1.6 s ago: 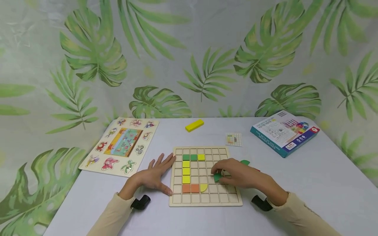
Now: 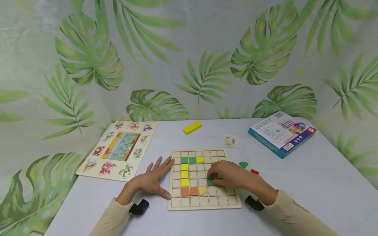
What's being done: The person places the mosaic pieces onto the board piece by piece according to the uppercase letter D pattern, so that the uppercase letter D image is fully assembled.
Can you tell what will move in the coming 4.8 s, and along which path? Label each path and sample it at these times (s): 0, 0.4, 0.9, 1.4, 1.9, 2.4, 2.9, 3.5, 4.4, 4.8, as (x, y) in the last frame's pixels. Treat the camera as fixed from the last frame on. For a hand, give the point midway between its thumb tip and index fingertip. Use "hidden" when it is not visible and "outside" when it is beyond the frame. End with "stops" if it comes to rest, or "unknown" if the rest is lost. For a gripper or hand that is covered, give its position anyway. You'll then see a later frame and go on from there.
red square mosaic piece: (255, 172) (255, 172) (254, 172) (254, 172) (253, 172) (254, 174) (252, 173) (235, 170) (212, 173) (210, 173)
right hand: (212, 182) (211, 182) (226, 176) (240, 167) (252, 172) (255, 175) (253, 174) (237, 170) (214, 173) (212, 174)

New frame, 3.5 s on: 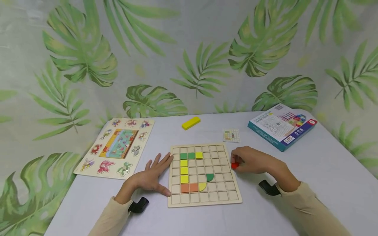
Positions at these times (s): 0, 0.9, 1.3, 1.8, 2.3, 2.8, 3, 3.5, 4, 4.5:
red square mosaic piece: (234, 166) (211, 169) stops
right hand: (236, 166) (213, 169) (211, 170) (212, 171) (211, 169) (213, 170) (213, 168) (231, 157) (243, 158) unknown

